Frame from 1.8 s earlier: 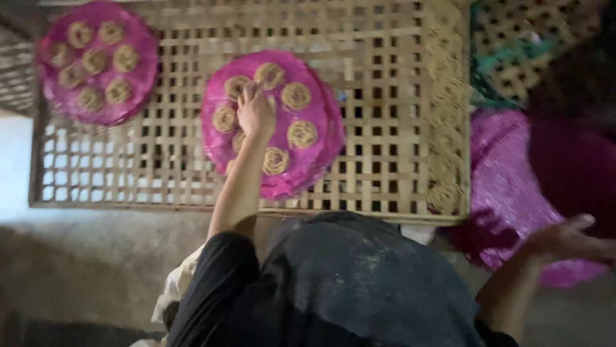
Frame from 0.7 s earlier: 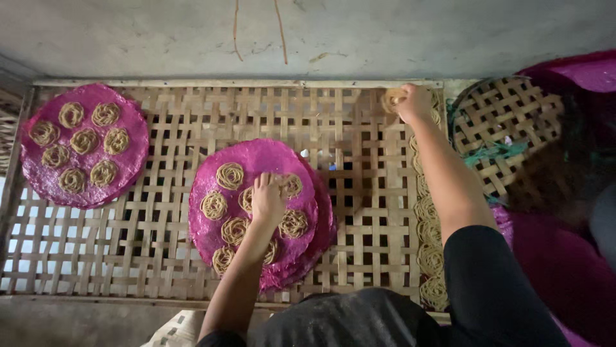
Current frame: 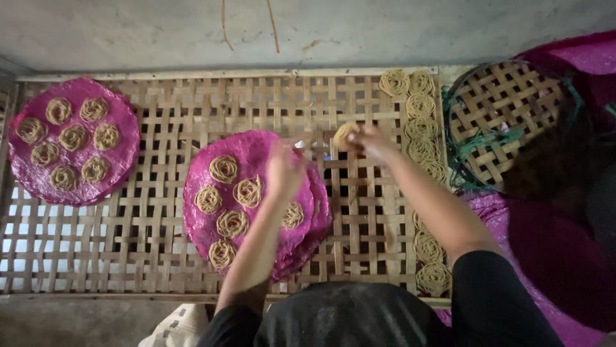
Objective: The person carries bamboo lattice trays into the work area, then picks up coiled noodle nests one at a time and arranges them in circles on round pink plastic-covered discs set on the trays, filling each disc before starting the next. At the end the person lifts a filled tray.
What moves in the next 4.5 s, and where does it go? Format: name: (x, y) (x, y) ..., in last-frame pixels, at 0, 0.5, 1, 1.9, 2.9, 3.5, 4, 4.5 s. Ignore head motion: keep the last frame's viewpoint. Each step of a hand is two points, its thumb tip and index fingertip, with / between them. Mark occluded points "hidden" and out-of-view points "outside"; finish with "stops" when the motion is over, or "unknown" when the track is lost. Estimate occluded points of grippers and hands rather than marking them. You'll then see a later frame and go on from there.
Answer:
coiled noodle nest: (346, 137) (391, 103) stops
coiled noodle nest: (223, 170) (225, 166) (328, 158) (391, 123) stops
coiled noodle nest: (248, 192) (248, 192) (248, 192) (317, 193) (393, 159) stops
coiled noodle nest: (291, 215) (291, 215) (291, 215) hidden (337, 208) (393, 174) stops
coiled noodle nest: (257, 242) (257, 242) (257, 242) (257, 242) (257, 242) (257, 242) (331, 226) (391, 195)
coiled noodle nest: (222, 254) (222, 254) (222, 254) (222, 254) (222, 254) (222, 254) (222, 254) (285, 239)
left hand: (302, 156)/(295, 141) (220, 163)/(201, 157) (308, 178)/(302, 162) (305, 197)/(298, 191) (321, 230)/(318, 215) (254, 233)/(249, 221) (287, 234)/(271, 214) (229, 214)/(211, 208)
right hand: (349, 138)/(347, 136) (395, 96)/(401, 81) (330, 147)/(317, 148) (328, 173)/(317, 182) (342, 196)/(341, 202) (396, 164)/(403, 154) (342, 211)/(335, 210) (396, 181)/(399, 171)

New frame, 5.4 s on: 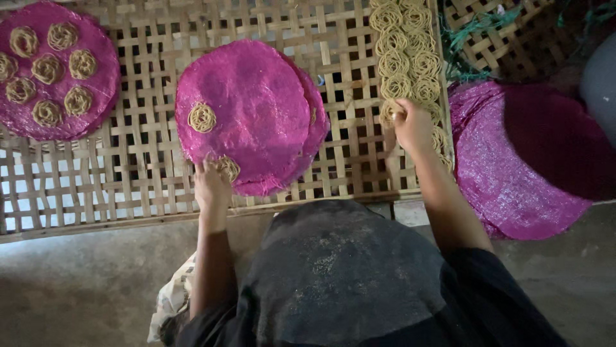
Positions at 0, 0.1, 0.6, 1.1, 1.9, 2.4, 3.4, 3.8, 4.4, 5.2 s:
coiled noodle nest: (226, 169) (227, 169) (336, 157) (396, 135) (383, 137) stops
coiled noodle nest: (202, 118) (202, 118) (202, 118) (203, 117) (396, 164) (392, 162) (384, 158) stops
round pink plastic sheet: (244, 112) (244, 112) (244, 112) (244, 112) (244, 112) (214, 103) (495, 131) (507, 143) stops
coiled noodle nest: hidden hidden hidden hidden hidden (264, 119) (264, 119) (264, 119) (346, 179) (388, 179)
coiled noodle nest: hidden hidden hidden hidden hidden (283, 149) (283, 149) (283, 149) (283, 149) (303, 162)
left hand: (226, 169)/(206, 156) (221, 169)/(208, 163) (304, 169)/(297, 153) (203, 113)/(184, 103) (300, 158)/(280, 125) (180, 130)/(190, 122) (268, 129)/(266, 109) (258, 124)/(252, 115) (299, 163)/(293, 141) (292, 166)/(290, 154)
right hand: (395, 114)/(396, 101) (400, 110)/(403, 97) (349, 148)/(339, 149) (402, 138)/(406, 125) (402, 166)/(406, 156) (379, 155)/(382, 145) (535, 182)/(542, 180) unknown

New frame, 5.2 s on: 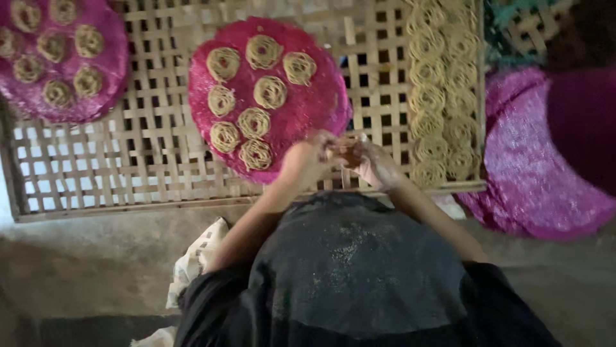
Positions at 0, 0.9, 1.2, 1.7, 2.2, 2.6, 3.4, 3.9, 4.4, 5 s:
coiled noodle nest: (345, 151) outside outside outside stops
coiled noodle nest: (263, 51) (263, 51) (268, 49) (337, 6) outside stops
coiled noodle nest: (299, 67) (299, 67) (299, 67) (302, 69) (304, 71) (350, 47) outside stops
coiled noodle nest: (269, 92) (269, 92) (269, 92) (269, 92) (269, 92) (269, 92) (290, 83) (387, 14) (392, 11) (392, 11)
coiled noodle nest: (223, 64) (223, 64) (223, 64) (223, 64) (223, 64) (223, 64) (223, 64) (224, 60) (325, 60) (393, 38)
left hand: (334, 156)/(331, 142) (266, 52)/(253, 45) (268, 54)/(259, 48) (332, 28)/(317, 17) (299, 67)/(297, 59) (325, 71)/(311, 52) (297, 83)/(291, 78) (228, 64)/(205, 51) (319, 75)/(314, 64) (242, 108)/(222, 98)
right hand: (360, 141)/(347, 144) outside outside outside/(338, 5) outside (353, 35)/(344, 36) (333, 66)/(330, 68) (388, 7)/outside (336, 38)/(321, 53) (400, 30)/(402, 12)

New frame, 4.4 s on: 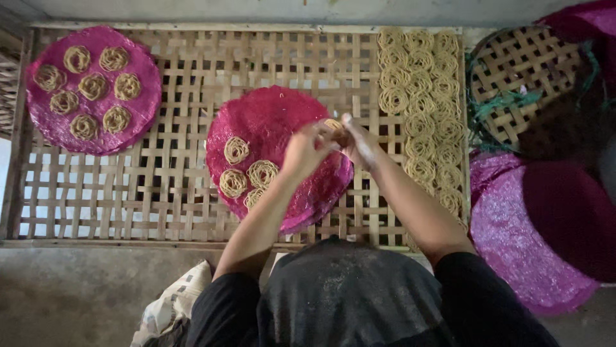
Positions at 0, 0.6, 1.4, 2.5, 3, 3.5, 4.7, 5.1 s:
coiled noodle nest: (333, 132) (392, 126) (396, 146) stops
coiled noodle nest: (263, 173) (263, 173) (284, 181) (400, 178) stops
coiled noodle nest: (236, 149) (236, 149) (236, 149) (336, 189) (390, 184) (402, 199) stops
coiled noodle nest: (255, 200) (255, 200) (255, 200) (255, 200) (255, 200) (341, 210) (404, 213) (404, 213)
coiled noodle nest: (233, 182) (233, 182) (233, 182) (233, 182) (233, 182) (233, 182) (329, 231) (391, 218)
left hand: (326, 143)/(322, 133) (251, 161)/(234, 150) (295, 181)/(291, 170) (324, 197)/(317, 181) (257, 205)/(254, 191) (302, 209)/(304, 196) (328, 238)/(317, 213) (322, 212)/(312, 180)
right hand: (344, 116)/(330, 126) (397, 115)/(400, 102) (323, 175)/(312, 176) (351, 168)/(341, 170) (394, 164)/(398, 153) (348, 205)/(341, 213) (334, 217)/(323, 216) (386, 213)/(389, 202)

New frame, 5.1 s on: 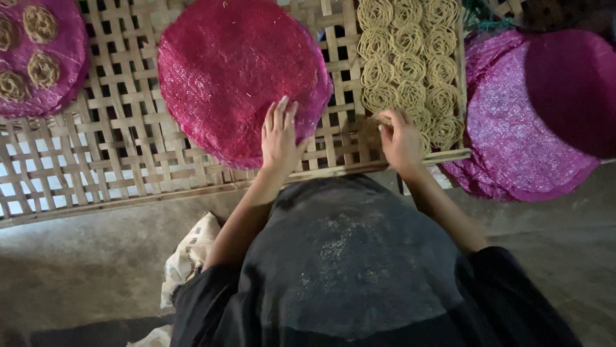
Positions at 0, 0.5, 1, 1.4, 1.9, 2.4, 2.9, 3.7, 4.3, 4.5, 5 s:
coiled noodle nest: (382, 123) (392, 98) (392, 98) (392, 98) (392, 98) (392, 98) (392, 98) hidden hidden hidden hidden
round crimson plastic sheet: (241, 79) (241, 79) (241, 75) (480, 59) (539, 114) stops
coiled noodle nest: hidden hidden (299, 74) (299, 74) (299, 74) (369, 122) (383, 152) (387, 153) hidden hidden hidden
coiled noodle nest: hidden hidden (286, 112) (286, 112) (286, 112) (286, 112) (290, 115) outside outside stops
coiled noodle nest: hidden hidden hidden (231, 40) (231, 40) (231, 40) (231, 40) (231, 40) (231, 40) (235, 39) outside
left hand: (309, 138)/(292, 102) (317, 128)/(317, 122) (281, 100)/(281, 93) (339, 123)/(338, 101) (292, 79)/(280, 76) (360, 136)/(357, 105) (295, 129)/(287, 103) (274, 82)/(264, 69) (235, 46)/(215, 35) (240, 39)/(232, 33) (275, 42)/(257, 22)
right hand: (380, 126)/(382, 113) (353, 115)/(351, 99) (360, 114)/(354, 105) (522, 105)/(542, 114) unknown

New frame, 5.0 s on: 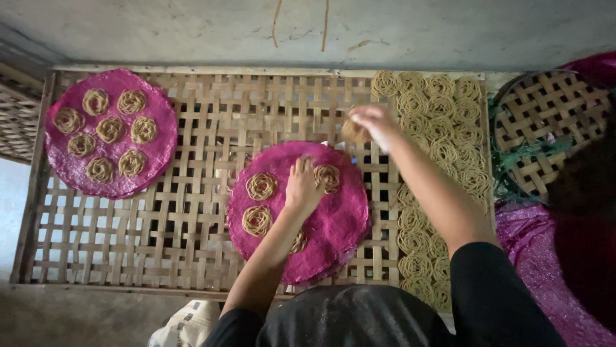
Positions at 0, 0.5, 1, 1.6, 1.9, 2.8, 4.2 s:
coiled noodle nest: (355, 130) (384, 103) stops
coiled noodle nest: (326, 178) (327, 177) (363, 142) (386, 125) stops
coiled noodle nest: (261, 186) (261, 186) (261, 186) (262, 182) (319, 173) (386, 145) (386, 145)
coiled noodle nest: (299, 203) (299, 203) (299, 203) (299, 203) (309, 205) (335, 209) (388, 160)
coiled noodle nest: (257, 220) (257, 220) (257, 220) (257, 220) (257, 220) (257, 220) (384, 183)
left hand: (326, 176)/(313, 159) (323, 171)/(316, 162) (302, 180)/(287, 167) (264, 179)/(247, 164) (321, 179)/(313, 165) (339, 211)/(332, 206) (289, 229)/(285, 212)
right hand: (352, 121)/(348, 119) (382, 105)/(388, 88) (364, 140)/(362, 135) (347, 156)/(347, 146) (326, 163)/(318, 165) (344, 192)/(332, 200) (392, 180)/(388, 164)

